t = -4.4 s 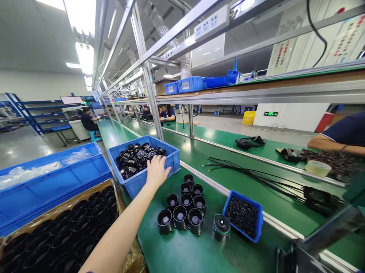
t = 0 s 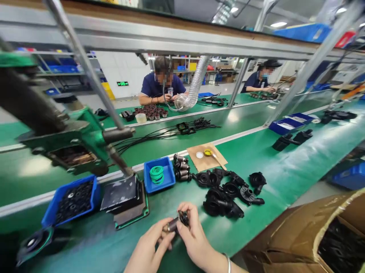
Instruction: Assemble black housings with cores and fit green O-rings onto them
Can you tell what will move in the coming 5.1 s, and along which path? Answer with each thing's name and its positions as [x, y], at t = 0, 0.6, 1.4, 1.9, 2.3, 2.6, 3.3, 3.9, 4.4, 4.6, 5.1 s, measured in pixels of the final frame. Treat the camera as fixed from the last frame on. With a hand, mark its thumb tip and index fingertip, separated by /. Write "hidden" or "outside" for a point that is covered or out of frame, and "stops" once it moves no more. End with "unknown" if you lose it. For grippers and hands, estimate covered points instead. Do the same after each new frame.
cylindrical core with black impeller: [176, 222] [140, 254] [131, 239] [134, 237] [135, 239] [132, 241] [129, 245] [130, 243] [131, 239] [133, 240] [140, 237]
black housing with core and green ring: [37, 244] [37, 244] [37, 244] [45, 250] [80, 225] [85, 225] stops
left hand: [170, 237]/[174, 224] [129, 267]/[139, 257] [81, 247]/[79, 266] [53, 252]/[43, 233] [82, 221]/[78, 203] [91, 188]/[87, 190] [116, 254]/[121, 246] [114, 246]/[127, 233] [114, 249]/[118, 224] [118, 249]/[124, 227] outside
right hand: [180, 221]/[182, 212] [151, 259]/[146, 244] [139, 247]/[137, 237] [141, 244]/[143, 231] [142, 243]/[142, 231] [141, 246]/[139, 235] [136, 253]/[140, 237] [142, 249]/[138, 241] [142, 248]/[140, 236] [143, 249]/[142, 237] [145, 243]/[148, 230]

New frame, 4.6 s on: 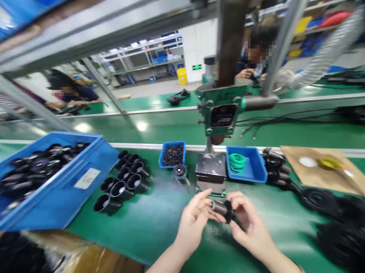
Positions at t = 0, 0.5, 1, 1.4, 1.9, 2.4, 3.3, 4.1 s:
cylindrical core with black impeller: [222, 209] [220, 209] [218, 209] [211, 229] [211, 226] [200, 218] [211, 218] [211, 215]
black cup-shaped housing: [136, 184] [135, 186] [176, 206] [183, 215] [193, 222] [200, 217] [212, 221] [211, 217]
left hand: [211, 208]/[212, 193] [137, 190]/[138, 191] [184, 210]/[171, 193] [177, 207]/[182, 205] [193, 215]/[192, 209] [210, 230]/[208, 200] [213, 230]/[209, 205] [213, 223]/[206, 202]
right hand: [228, 223]/[232, 213] [225, 217]/[229, 208] [222, 214]/[227, 206] [221, 237]/[221, 223] [208, 240]/[212, 223] [210, 225]/[208, 218] [256, 214]/[238, 221] [233, 160]/[238, 163]

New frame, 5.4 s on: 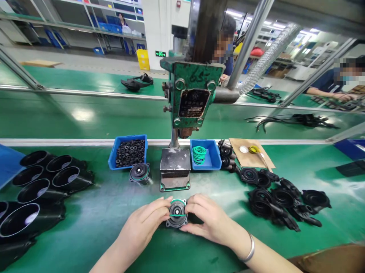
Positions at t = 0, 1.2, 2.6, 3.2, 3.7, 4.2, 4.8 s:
cylindrical core with black impeller: [177, 212] [178, 212] [131, 202] [119, 176] stops
black cup-shaped housing: [177, 214] [178, 214] [132, 205] [120, 179] stops
green O-ring: [177, 209] [178, 214] [132, 203] [119, 177] stops
cylindrical core with black impeller: hidden hidden hidden hidden [229, 156] [203, 210] [171, 214]
left hand: [164, 215]/[170, 218] [163, 223]/[171, 224] [140, 209]/[129, 190] unknown
right hand: [183, 232]/[183, 214] [185, 229]/[183, 229] [248, 197]/[254, 185] [282, 181]/[280, 174] [229, 157]/[226, 156] [199, 208]/[199, 199] [182, 226]/[180, 210]

